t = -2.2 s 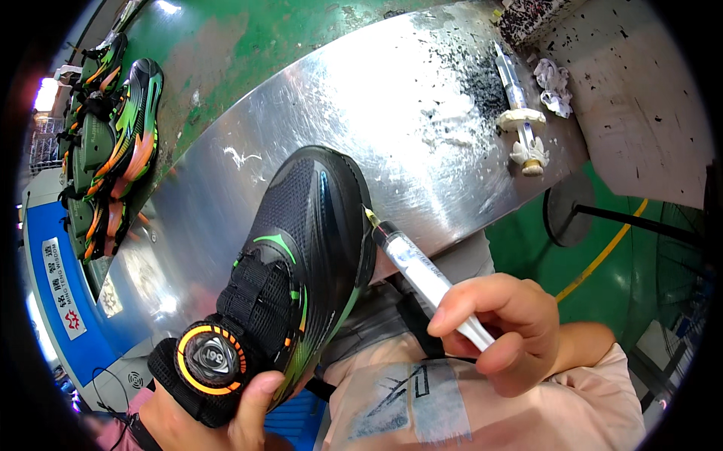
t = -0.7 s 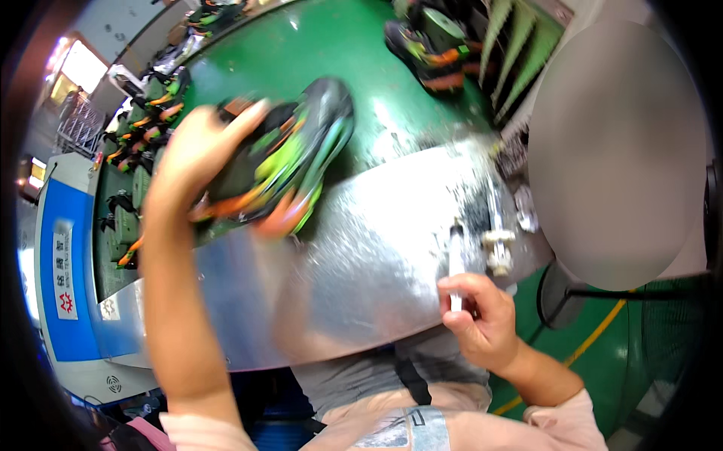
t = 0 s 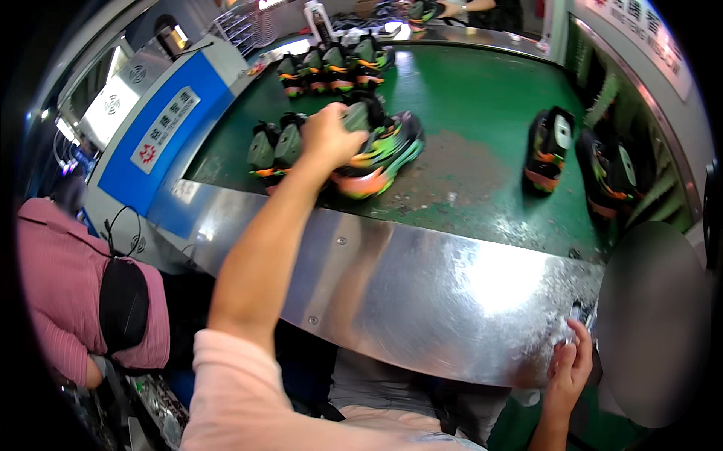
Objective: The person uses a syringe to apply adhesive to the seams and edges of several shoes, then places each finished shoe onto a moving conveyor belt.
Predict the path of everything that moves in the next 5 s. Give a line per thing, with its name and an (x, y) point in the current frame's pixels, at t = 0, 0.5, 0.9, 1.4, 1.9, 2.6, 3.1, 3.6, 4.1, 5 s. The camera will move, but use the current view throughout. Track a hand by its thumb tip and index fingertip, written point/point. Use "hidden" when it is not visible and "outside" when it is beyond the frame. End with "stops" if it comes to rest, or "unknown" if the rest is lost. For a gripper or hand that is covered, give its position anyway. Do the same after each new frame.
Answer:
black and green sneaker: (378, 152) (363, 267) (370, 340) (357, 344) (346, 344) (347, 350) (357, 358) (362, 350) (383, 339) (394, 330)
syringe with black tip: (571, 327) (521, 327) (461, 323) (359, 305) (332, 304) (378, 349) (404, 380) (427, 391) (503, 387) (525, 358)
left hand: (357, 142)/(342, 118) (335, 268)/(334, 224) (338, 355)/(345, 350) (325, 375)/(334, 369) (315, 379)/(327, 368) (308, 381)/(318, 375) (309, 384)/(309, 376) (311, 380)/(308, 359) (327, 336)/(327, 314) (347, 364)/(324, 302)
right hand: (567, 342)/(565, 327) (571, 329)/(566, 327) (570, 337)/(563, 335) (370, 249)/(346, 295) (313, 267)/(331, 303) (401, 359)/(391, 369) (428, 415)/(421, 405) (458, 445)/(444, 416) (564, 414)/(511, 406) (563, 385)/(521, 370)

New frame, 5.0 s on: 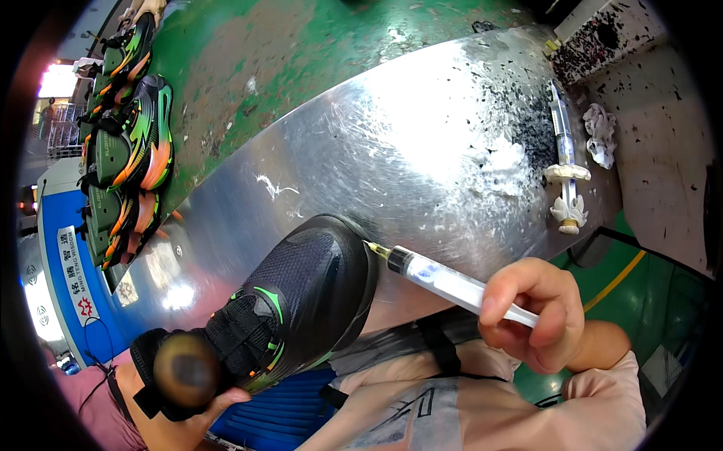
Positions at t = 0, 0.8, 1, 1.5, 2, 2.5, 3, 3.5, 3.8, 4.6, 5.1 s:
black and green sneaker: (277, 310) (299, 327) (298, 333) (305, 330) (279, 318) (240, 360) (241, 374) (234, 364) (236, 363) (266, 364) (260, 366)
syringe with black tip: (454, 286) (427, 349) (416, 371) (406, 391) (465, 376) (432, 210) stops
tape-wrapped syringe: (566, 163) (566, 163) (566, 163) (566, 163) (566, 163) (572, 165) (576, 233) (242, 348) (226, 349) (375, 434) outside
left hand: (240, 400)/(175, 355) (293, 407)/(242, 390) (294, 407)/(243, 392) (288, 402)/(248, 388) (230, 375)/(204, 350) (210, 407)/(187, 375) (265, 418)/(267, 427) (272, 422)/(270, 434) (272, 423)/(269, 431) (297, 422)/(288, 436) (291, 427)/(288, 435)
right hand: (569, 325)/(463, 303) (464, 422)/(425, 369) (436, 441)/(416, 395) outside/(392, 425) (426, 446)/(421, 412) (555, 248)/(556, 161) (596, 302)/(585, 194) unknown

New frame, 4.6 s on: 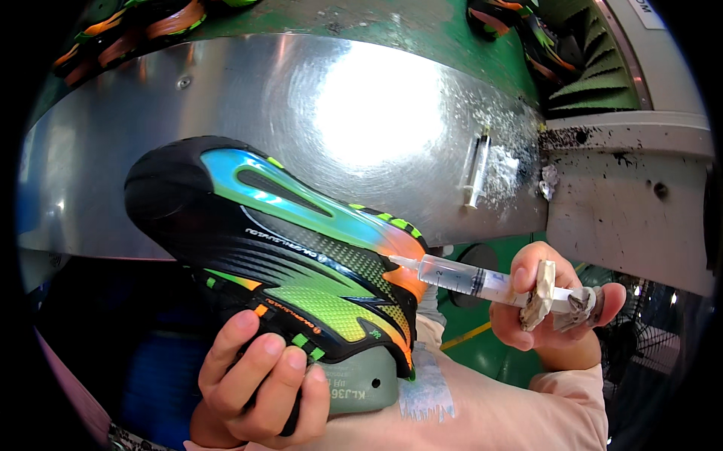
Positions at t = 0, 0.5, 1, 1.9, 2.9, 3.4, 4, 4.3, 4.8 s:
black and green sneaker: (282, 259) (275, 258) (276, 246) (279, 232) (308, 241) (342, 238) (422, 185) (411, 178) outside
tape-wrapped syringe: (503, 289) (504, 315) (480, 280) (489, 263) (524, 297) (544, 265) (577, 212) (570, 219) (612, 182)
left hand: (297, 362)/(315, 376) (296, 367)/(305, 378) (293, 360)/(302, 365) (304, 352)/(315, 356) (342, 353)/(328, 345) (356, 324)/(346, 288) (437, 189)/(436, 69) (438, 150)/(410, 60) outside
right hand: (646, 287)/(497, 280) (691, 293)/(501, 294) unknown

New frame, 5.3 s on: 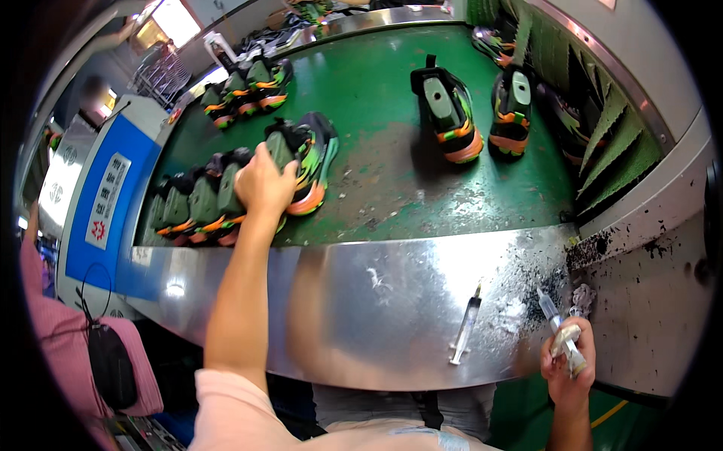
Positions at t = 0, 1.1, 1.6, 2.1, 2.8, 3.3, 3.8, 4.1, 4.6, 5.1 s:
black and green sneaker: (303, 163) (300, 336) (297, 362) (293, 358) (292, 362) (303, 371) (297, 366) (296, 362) (291, 356) (283, 356)
tape-wrapped syringe: (559, 329) (544, 324) (318, 358) (288, 329) (300, 372) (345, 415) (304, 389) (296, 382) (283, 381) (249, 388)
left hand: (293, 167)/(267, 149) (281, 368)/(303, 326) (292, 417)/(297, 409) (281, 417)/(286, 401) (283, 422)/(291, 409) (294, 431)/(300, 425) (284, 429)/(294, 418) (282, 425)/(290, 413) (275, 420)/(284, 409) (271, 413)/(278, 403)
right hand: (596, 366)/(563, 323) (545, 337)/(543, 311) (302, 382)/(284, 349) (285, 289)/(252, 321) (282, 406)/(302, 369) outside/(342, 411) (205, 306)/(287, 376) (200, 298)/(281, 370) (163, 298)/(272, 368) (158, 365)/(291, 385)

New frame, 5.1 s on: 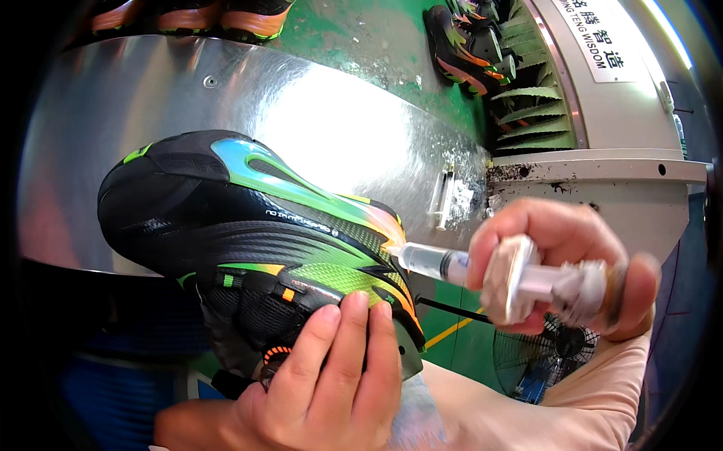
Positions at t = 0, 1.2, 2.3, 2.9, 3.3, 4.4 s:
black and green sneaker: (260, 242) (358, 197) (357, 194) (334, 272) (317, 269) (298, 285)
syringe with black tip: (444, 197) (444, 197) (444, 197) (481, 233) (441, 185) (427, 248)
tape-wrapped syringe: (497, 276) (486, 244) (494, 214) stops
left hand: (374, 353)/(367, 326) (396, 217)/(448, 123) (241, 207)/(395, 62) (356, 329)/(363, 300) (355, 345)/(367, 317) (327, 377)/(345, 347)
right hand: (690, 244)/(461, 258) (544, 259)/(442, 243) (471, 261)/(495, 214) (487, 254)/(480, 240) (586, 133)/(510, 169) (572, 241)/(469, 263)

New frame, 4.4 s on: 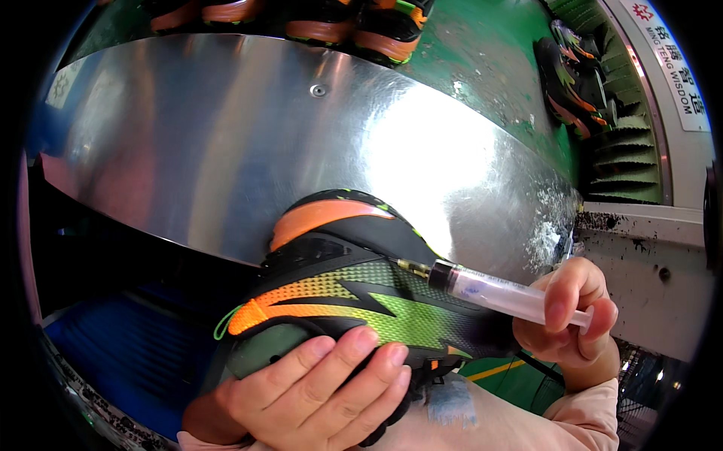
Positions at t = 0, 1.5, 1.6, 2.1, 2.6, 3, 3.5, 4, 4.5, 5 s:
black and green sneaker: (367, 299) (375, 288) (377, 289) (371, 290) (360, 289) (351, 294) (367, 294) (391, 286) (414, 239) (441, 242)
syringe with black tip: (497, 293) (493, 227) (531, 234) (559, 225) (515, 281) (510, 291) (563, 336) (559, 320) (551, 283) (564, 273)
left hand: (370, 392)/(396, 370) (373, 369)/(384, 353) (368, 370)/(381, 356) (339, 368)/(354, 350) (336, 371)/(347, 359) (337, 381)/(349, 367) (345, 374)/(365, 354) (344, 360)/(367, 305) (377, 283)/(424, 155) (456, 310)/(428, 176)
right hand: (629, 313)/(532, 315) (509, 351)/(507, 284) (541, 349)/(540, 293) (556, 239)/(556, 226) (634, 241)/(556, 273) (630, 267)/(548, 294) (648, 362)/(592, 365) (624, 336)/(575, 339) (591, 302)/(546, 294) (586, 305)/(550, 287)

